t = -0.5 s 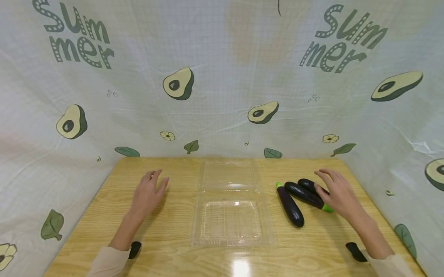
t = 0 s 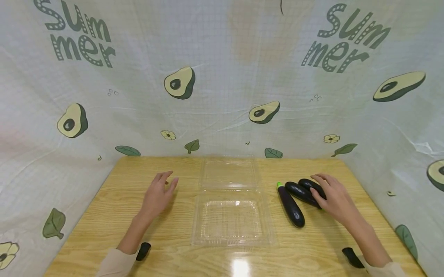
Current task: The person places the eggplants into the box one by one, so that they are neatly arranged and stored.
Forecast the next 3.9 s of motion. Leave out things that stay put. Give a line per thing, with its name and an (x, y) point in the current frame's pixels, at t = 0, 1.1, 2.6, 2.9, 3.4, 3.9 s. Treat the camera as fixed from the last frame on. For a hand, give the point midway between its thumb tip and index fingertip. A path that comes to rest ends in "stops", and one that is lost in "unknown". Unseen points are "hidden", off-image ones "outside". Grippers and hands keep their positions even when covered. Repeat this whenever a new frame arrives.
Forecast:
dark purple eggplant with green stem: (291, 205) (291, 205) (284, 207) (284, 207) (284, 203) (281, 195)
left hand: (174, 178) (196, 188) (201, 193) stops
right hand: (316, 186) (300, 198) (289, 210) (289, 211) (291, 206) (288, 199)

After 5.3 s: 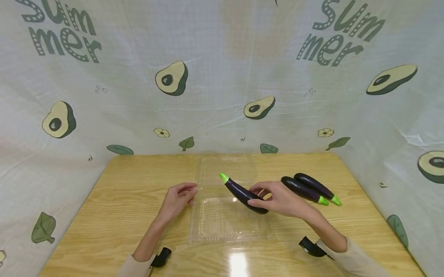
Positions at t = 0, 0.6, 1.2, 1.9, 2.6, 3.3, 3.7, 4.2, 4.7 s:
dark purple eggplant with green stem: (243, 195) (233, 209) (230, 221) (229, 229) (229, 227) (231, 222) stops
right hand: (251, 200) (239, 213) (236, 225) (235, 232) (236, 229) (238, 224) (242, 218) (255, 206) (269, 203)

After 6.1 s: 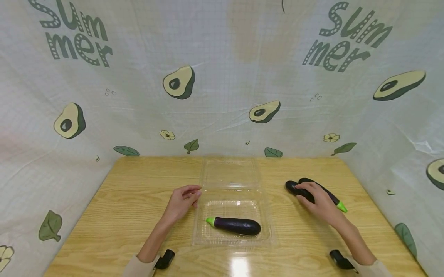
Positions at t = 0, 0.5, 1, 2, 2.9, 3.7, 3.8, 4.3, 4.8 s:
dark purple eggplant with green stem: (307, 195) (301, 203) (296, 205) (292, 201) (292, 196) (274, 189) (271, 189) (258, 192) (245, 197)
right hand: (300, 194) (301, 196) (301, 202) (293, 204) (295, 199) (274, 191) (271, 191) (258, 195) (244, 200)

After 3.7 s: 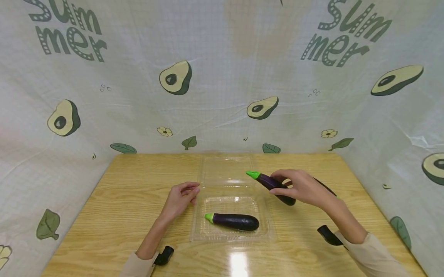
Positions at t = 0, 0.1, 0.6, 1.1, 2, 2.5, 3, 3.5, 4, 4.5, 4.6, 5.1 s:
dark purple eggplant with green stem: (273, 186) (270, 186) (257, 189) (243, 194) (238, 205) (235, 211) (232, 214) stops
right hand: (272, 188) (269, 188) (256, 191) (243, 197) (236, 209) (232, 214) (230, 215) (229, 216) (235, 209) (249, 200) (252, 198) (268, 191)

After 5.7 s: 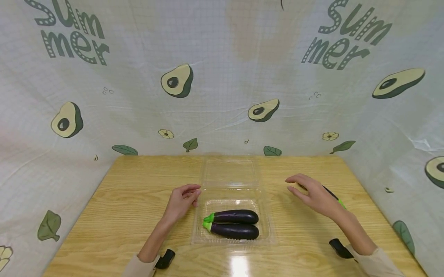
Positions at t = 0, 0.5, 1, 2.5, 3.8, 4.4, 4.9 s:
dark purple eggplant with green stem: (323, 189) (323, 189) (319, 189) (311, 198) (303, 198) (301, 193) (296, 191)
right hand: (290, 188) (306, 187) (317, 188) (317, 195) (305, 201) (303, 195) (299, 192)

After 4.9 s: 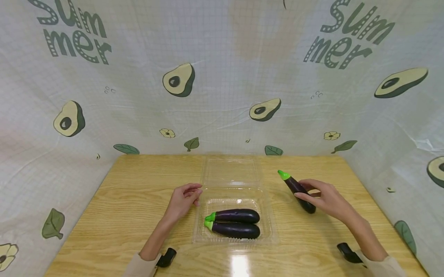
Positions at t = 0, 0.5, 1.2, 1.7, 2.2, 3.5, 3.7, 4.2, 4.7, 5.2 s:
dark purple eggplant with green stem: (298, 191) (291, 189) (276, 187) (261, 187) (248, 189) (236, 201) stops
left hand: (201, 191) (202, 190) (201, 190) (201, 190) (201, 190) (201, 191) (201, 191) (201, 190) (200, 187) (201, 178)
right hand: (300, 192) (294, 190) (278, 187) (263, 187) (249, 190) (237, 204) (238, 203) (240, 204) (252, 190) (258, 176)

